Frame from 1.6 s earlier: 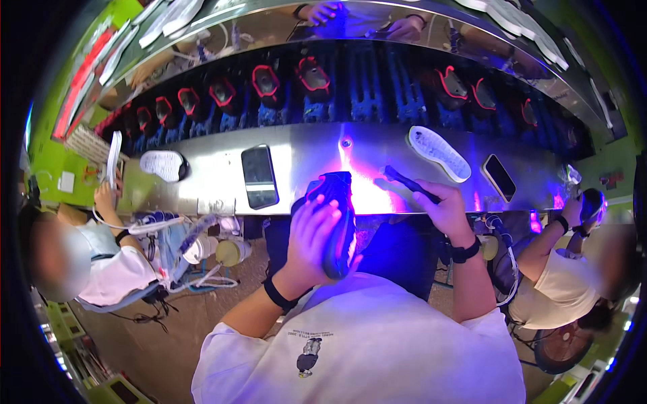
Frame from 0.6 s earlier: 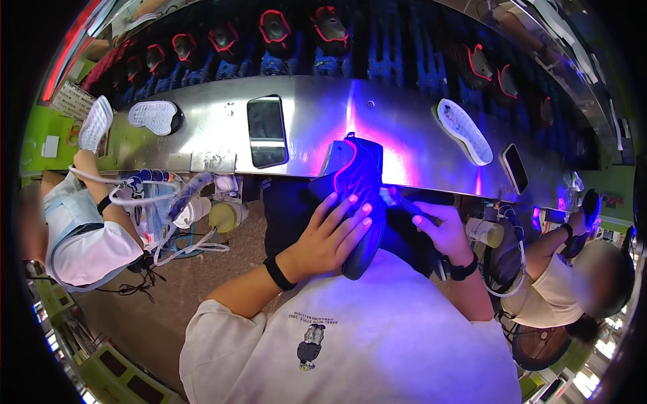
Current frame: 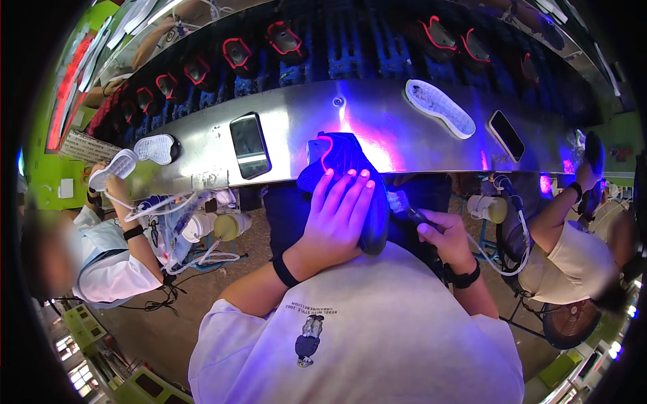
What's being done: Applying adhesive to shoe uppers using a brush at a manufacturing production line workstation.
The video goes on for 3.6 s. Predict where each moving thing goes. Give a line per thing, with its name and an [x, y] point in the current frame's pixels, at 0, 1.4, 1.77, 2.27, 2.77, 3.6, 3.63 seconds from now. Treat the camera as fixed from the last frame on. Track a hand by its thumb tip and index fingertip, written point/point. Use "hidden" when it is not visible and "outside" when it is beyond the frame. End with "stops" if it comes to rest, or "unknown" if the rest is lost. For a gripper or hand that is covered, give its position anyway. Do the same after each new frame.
black glue brush with tube: [414, 215] [448, 139] [433, 114] [439, 136] [434, 169] [409, 159] [410, 160]
black shoe upper with red trim: [349, 187] [379, 110] [368, 136] [379, 160] [387, 177] [356, 164] [354, 159]
left hand: [369, 225]/[370, 182] [362, 149]/[358, 86] [363, 189]/[350, 117] [388, 205]/[382, 148] [390, 169]/[383, 149] [360, 154]/[349, 135] [357, 150]/[347, 132]
right hand: [417, 227]/[411, 213] [440, 155]/[441, 134] [440, 129]/[435, 108] [449, 156]/[442, 131] [442, 184]/[437, 163] [418, 174]/[410, 157] [420, 176]/[411, 158]

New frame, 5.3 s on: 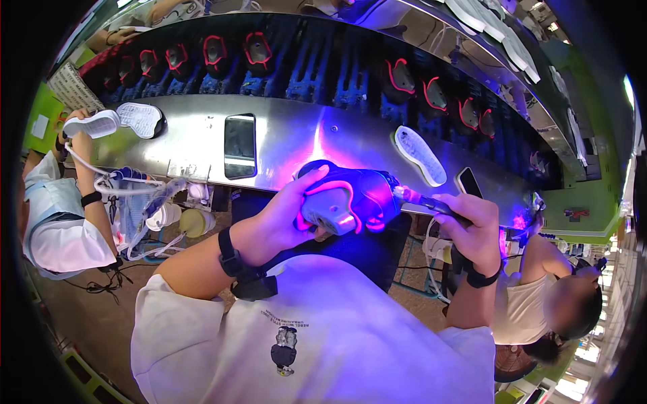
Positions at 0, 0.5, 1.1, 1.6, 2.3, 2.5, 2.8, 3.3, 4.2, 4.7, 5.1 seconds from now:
black glue brush with tube: [433, 205] [426, 200] [423, 170] [438, 212] [435, 215] [437, 220] [452, 209] [440, 204] [436, 193] [439, 202] [438, 202]
black shoe upper with red trim: [346, 200] [351, 195] [374, 196] [357, 168] [351, 176] [361, 171] [328, 90] [272, 68] hidden hidden hidden
black shoe upper with red trim: [399, 79] [399, 79] [399, 79] [399, 79] [399, 79] [399, 79] [399, 79] [399, 79] [353, 69] [328, 58] [328, 58]
black shoe upper with red trim: [435, 97] [435, 97] [435, 97] [435, 97] [435, 97] [435, 97] [435, 97] [435, 97] [435, 97] [420, 95] [413, 146]
left hand: [324, 169]/[345, 188] [323, 187]/[360, 217] [382, 169]/[393, 168] [356, 178]/[373, 133] [362, 178]/[392, 184] [371, 165]/[404, 164] [351, 95]/[354, 66] [321, 41]/[315, 30] [369, 50]/[361, 37] [398, 78]/[389, 76] [364, 91]/[364, 91]
right hand: [437, 219]/[437, 196] [426, 212]/[427, 188] [421, 191]/[426, 175] [437, 223]/[440, 207] [439, 233]/[446, 212] [440, 235]/[444, 217] [445, 228]/[447, 215] [437, 221]/[440, 208] [434, 208]/[437, 197] [436, 215]/[441, 205] [433, 214]/[437, 204]

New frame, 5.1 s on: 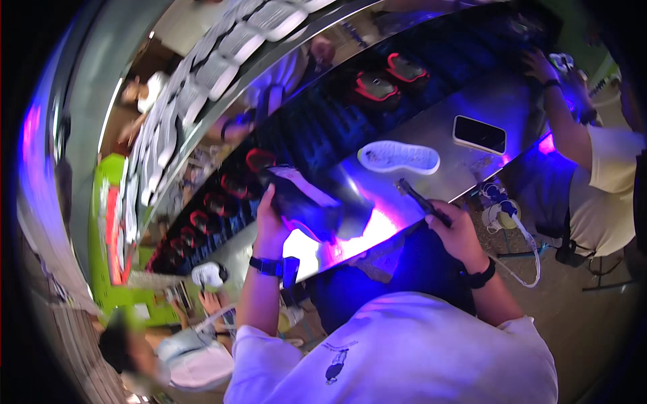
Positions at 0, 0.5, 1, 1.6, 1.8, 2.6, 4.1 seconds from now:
black glue brush with tube: [423, 202] [386, 220] [371, 231] [398, 262] [407, 272] [434, 270] [381, 196]
black shoe upper with red trim: [313, 205] [298, 280] [340, 279] [339, 279] [337, 280] [349, 257] [330, 247]
left hand: [274, 183]/[283, 175] [339, 285]/[297, 256] [363, 305]/[343, 285] [356, 304]/[349, 283] [367, 302]/[345, 275] [384, 260]/[349, 229] [355, 283]/[324, 222]
right hand: [426, 220]/[426, 203] [396, 228]/[390, 215] [376, 240]/[375, 230] [403, 272]/[400, 258] [411, 280]/[407, 266] [433, 286]/[432, 270] [389, 211]/[380, 191]

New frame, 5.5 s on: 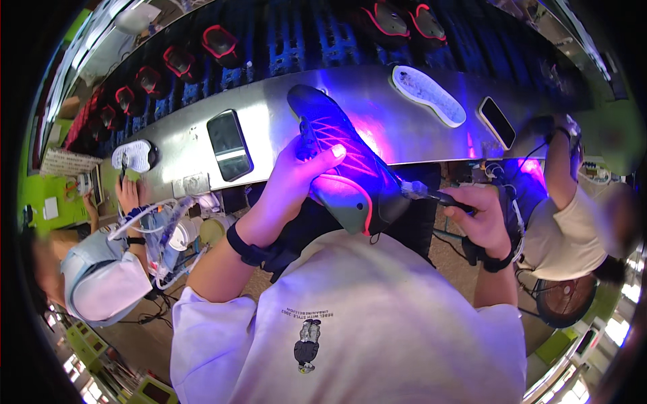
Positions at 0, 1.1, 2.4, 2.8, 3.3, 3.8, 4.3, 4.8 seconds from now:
black glue brush with tube: [437, 196] [469, 131] [456, 162] [445, 136] [478, 169] [465, 195] [459, 119] [458, 119]
black shoe upper with red trim: [346, 162] [370, 144] [377, 155] [383, 99] [376, 146] [364, 142] [381, 142] [421, 153]
left hand: [337, 146]/[338, 135] [320, 124]/[361, 141] [355, 146]/[404, 162] [394, 143]/[373, 84] [341, 163]/[377, 126] [337, 160]/[352, 112] [364, 138]/[358, 118] [362, 130]/[397, 145]
right hand: [445, 211]/[442, 192] [484, 150]/[479, 119] [449, 168]/[449, 147] [450, 150]/[449, 135] [489, 187]/[489, 160] [464, 207]/[462, 183] [466, 140]/[468, 121] [465, 195]/[478, 200]

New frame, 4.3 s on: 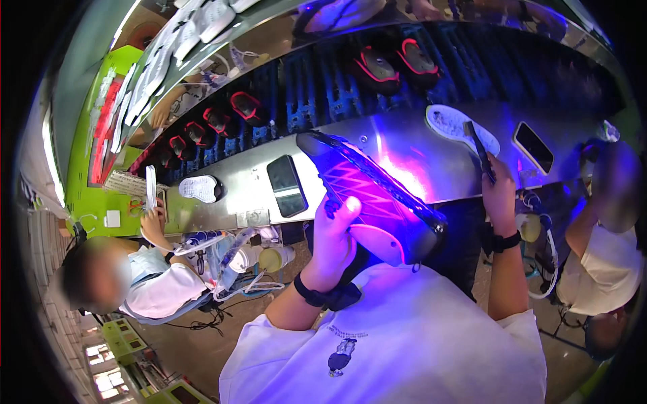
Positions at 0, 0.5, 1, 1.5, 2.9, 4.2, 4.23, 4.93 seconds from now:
black shoe upper with red trim: [372, 200] [402, 212] [392, 223] [385, 213] [416, 182] [419, 174] [418, 173] [256, 107]
left hand: [351, 201]/[352, 178] [353, 191]/[388, 202] [346, 211]/[385, 201] [344, 207]/[365, 192] [409, 206]/[405, 162] [394, 176]/[404, 159] [400, 168]/[411, 154] [248, 84]/[244, 82]
right hand: [489, 174]/[490, 152] [450, 253]/[460, 261] [449, 264]/[456, 269] [447, 256]/[454, 262] [495, 246]/[465, 194] [545, 198]/[490, 180] [538, 212]/[482, 185] [476, 164]/[482, 147]

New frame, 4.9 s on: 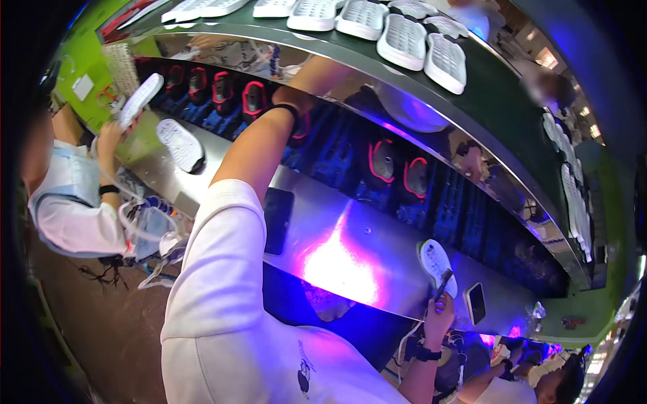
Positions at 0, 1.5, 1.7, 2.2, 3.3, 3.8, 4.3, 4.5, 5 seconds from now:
black glue brush with tube: [442, 288] [440, 294] [445, 298] [433, 305] [383, 306] [380, 340] [390, 346] [396, 354] [426, 354]
black shoe upper with red trim: [297, 125] [280, 110] stops
black shoe upper with red trim: [416, 179] [393, 172] [393, 169] [383, 244] [339, 305] [344, 307] [361, 312] [369, 312] [394, 300]
left hand: [306, 98]/[303, 91] [401, 138]/[393, 131] [395, 147]/[388, 145] [370, 233]/[366, 203] [330, 336]/[345, 326] [341, 344]/[358, 323] [367, 345]/[386, 319] [373, 342]/[396, 313] [403, 327]/[426, 293]
right hand: [430, 300]/[442, 291] [431, 304]/[440, 297] [433, 307]/[440, 300] [428, 314]/[436, 301] [381, 316]/[386, 304] [377, 349]/[377, 335] [388, 355]/[388, 341] [392, 363]/[391, 349] [416, 363]/[427, 351]

